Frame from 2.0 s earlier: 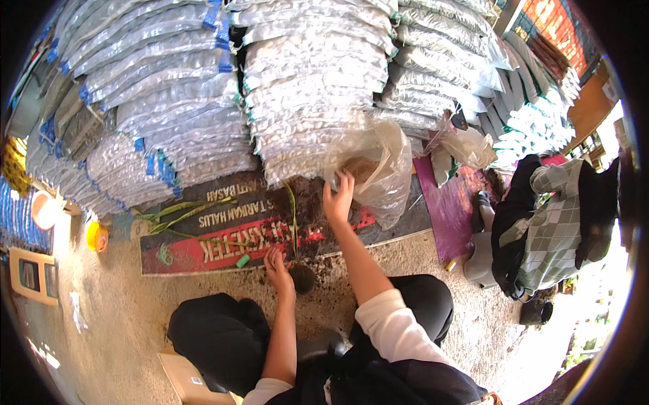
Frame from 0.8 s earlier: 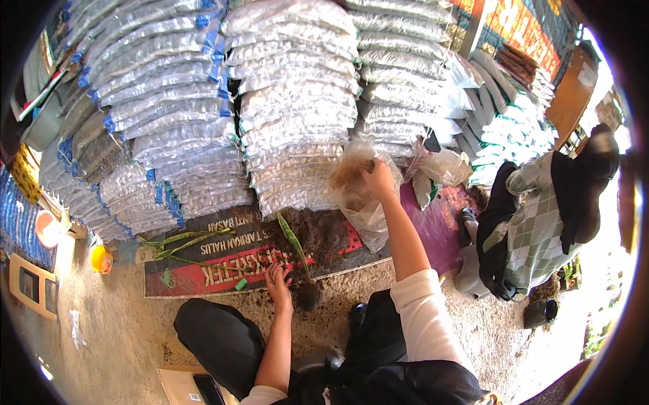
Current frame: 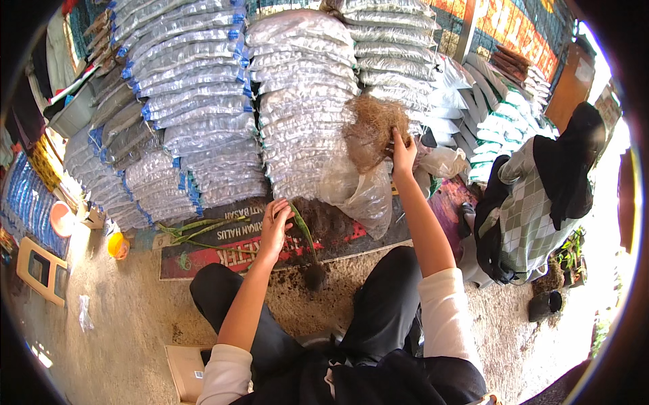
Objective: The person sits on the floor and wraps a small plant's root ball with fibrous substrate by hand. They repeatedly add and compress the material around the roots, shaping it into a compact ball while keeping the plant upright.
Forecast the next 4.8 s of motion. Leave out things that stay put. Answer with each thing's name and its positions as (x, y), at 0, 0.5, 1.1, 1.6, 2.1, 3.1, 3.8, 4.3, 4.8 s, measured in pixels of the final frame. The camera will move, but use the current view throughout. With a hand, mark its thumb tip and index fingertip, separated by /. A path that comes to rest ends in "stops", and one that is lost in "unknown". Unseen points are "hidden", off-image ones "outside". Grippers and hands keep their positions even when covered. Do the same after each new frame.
clump of brown coconut fiber: (373, 132) (331, 162) (277, 189) (279, 189) (286, 191) (247, 186) (244, 188) (249, 179) (259, 178)
clump of brown coconut fiber: hidden hidden hidden hidden hidden (346, 171) (360, 137) (348, 186) (338, 188)
left hand: (287, 204)/(283, 197) (293, 199)/(262, 174) (265, 193)/(252, 198) (260, 197)/(257, 198) (284, 202)/(280, 195) (241, 195)/(229, 199) (242, 196)/(231, 197) (248, 190)/(236, 193) (258, 191)/(242, 191)
right hand: (394, 129)/(395, 131) (357, 141)/(356, 143) (312, 191)/(325, 166) (313, 197)/(314, 182) (296, 216)/(306, 171) (362, 166)/(359, 156) (364, 140)/(365, 135) (359, 181)/(362, 177) (336, 174)/(353, 156)

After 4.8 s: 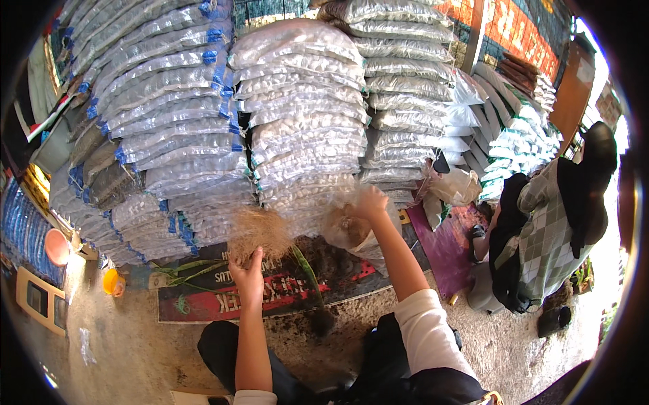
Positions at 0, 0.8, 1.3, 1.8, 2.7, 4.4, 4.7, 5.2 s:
clump of brown coconut fiber: (259, 233) (321, 252) (308, 260) (296, 251) (309, 297) (280, 299) (267, 305) (267, 301)
left hand: (258, 248)/(240, 244) (288, 296)/(257, 240) (297, 273)/(285, 250) (251, 267)/(242, 249) (281, 277)/(315, 261) (254, 293)/(273, 277) (248, 297)/(264, 281) unknown
right hand: (346, 212)/(364, 189) (343, 236)/(344, 211) (320, 276)/(327, 233) (356, 235)/(350, 231) (340, 263)/(350, 230) (323, 270)/(330, 238) (327, 295)/(343, 272) (315, 337)/(318, 308)

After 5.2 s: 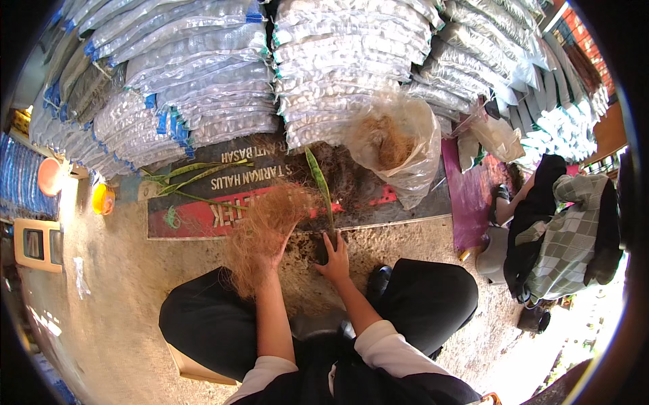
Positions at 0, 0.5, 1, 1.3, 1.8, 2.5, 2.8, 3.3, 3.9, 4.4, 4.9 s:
snake plant with soil root ball: (329, 240) (327, 242) (338, 261) (386, 343) (429, 256) (348, 230) (339, 248) (314, 247) (285, 239) (298, 244) (295, 252)
clump of brown coconut fiber: (267, 224) (268, 219) (268, 214) (254, 212) (290, 271) (324, 242) (321, 257) (322, 252) (328, 217) (325, 220) (321, 222)
right hand: (316, 264)/(325, 232) (317, 261)/(327, 235) (325, 266)/(343, 232) (369, 312)/(396, 261) (378, 234)/(410, 175) (333, 235)/(345, 178) (335, 249)/(346, 189) (322, 311)/(331, 274) (383, 209)/(400, 168) (360, 235)/(359, 224) (333, 265)/(320, 257)

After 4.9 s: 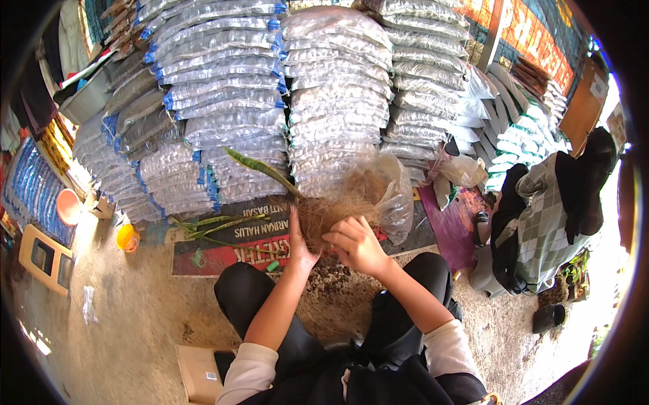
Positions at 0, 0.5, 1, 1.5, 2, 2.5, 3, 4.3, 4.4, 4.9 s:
snake plant with soil root ball: (316, 218) (319, 219) (324, 220) (321, 214) (327, 214) (322, 217) (324, 215) (346, 197) (343, 201) (325, 211)
clump of brown coconut fiber: (329, 220) (329, 224) (333, 221) (324, 222) (331, 215) (333, 222) (325, 220) (345, 203) (343, 206) (327, 216)
left hand: (295, 208)/(318, 203) (296, 205)/(317, 201) (304, 208)/(323, 206) (313, 212)/(326, 206) (308, 208)/(328, 204) (301, 206)/(322, 201) (312, 213)/(320, 209) (317, 213)/(302, 196) (331, 213)/(313, 196) (298, 203)/(319, 196)
right hand: (338, 246)/(329, 236) (350, 228)/(356, 209) (352, 188)/(358, 170) (327, 215)/(322, 188) (341, 232)/(339, 220) (357, 234)/(371, 204) (330, 229)/(351, 201) (336, 211)/(354, 190) (334, 216)/(351, 192) (343, 220)/(347, 197)

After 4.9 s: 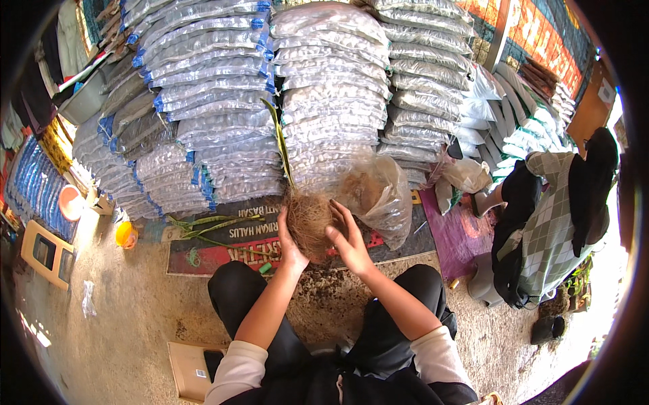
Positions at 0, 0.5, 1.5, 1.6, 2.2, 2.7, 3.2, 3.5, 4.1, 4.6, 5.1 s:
snake plant with soil root ball: (308, 219) (310, 221) (304, 228) (304, 229) (297, 224) (303, 225) (292, 220) (287, 217) (305, 219) (343, 209) (322, 229)
clump of brown coconut fiber: (310, 224) (310, 226) (306, 233) (306, 234) (300, 228) (306, 230) (298, 224) (291, 219) (307, 222) (345, 212) (324, 233)
left hand: (281, 210)/(304, 202) (287, 214)/(311, 206) (311, 228)/(297, 212) (308, 228)/(299, 213) (281, 216)/(298, 209) (284, 216)/(299, 208) (293, 218)/(273, 211) (301, 219)/(269, 211) (307, 228)/(287, 210) (298, 229)/(314, 229) (307, 233)/(313, 224)
right hand: (326, 229)/(332, 204) (308, 241)/(321, 203) (310, 254)/(320, 208) (311, 257)/(319, 213) (315, 249)/(318, 239) (333, 248)/(338, 236) (329, 246)/(341, 224) (306, 239)/(318, 227) (324, 222)/(315, 219) (359, 207)/(346, 204) (330, 229)/(332, 218)

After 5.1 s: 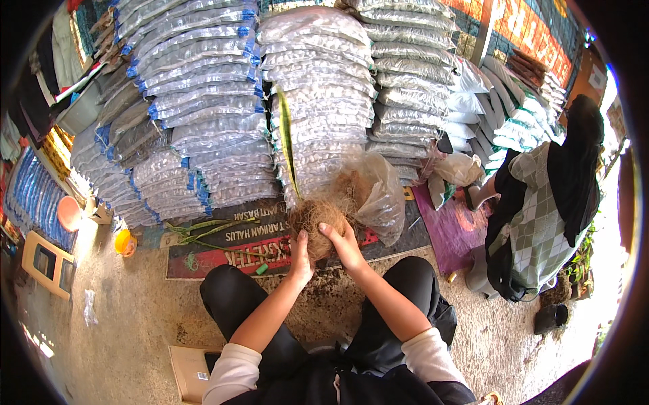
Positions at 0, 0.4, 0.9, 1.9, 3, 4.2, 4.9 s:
snake plant with soil root ball: (315, 225) (315, 225) (311, 223) (305, 221) (305, 227) (296, 234) (301, 231)
clump of brown coconut fiber: (317, 229) (318, 229) (312, 228) (308, 226) (307, 236) hidden hidden
clump of brown coconut fiber: (352, 186) (352, 186) (352, 186) (358, 196) (353, 208) (302, 247) (301, 244)
left hand: (300, 229)/(307, 221) (290, 220)/(311, 213) (303, 229)/(314, 223) (289, 220)/(300, 218) (278, 216)/(305, 213) (295, 228)/(306, 209) (290, 234)/(311, 227)
right hand: (322, 224)/(324, 214) (321, 231)/(341, 205) (309, 244)/(324, 207) (368, 198)/(375, 191) (377, 161)/(362, 153) (293, 246)/(288, 217) (300, 237)/(317, 199)

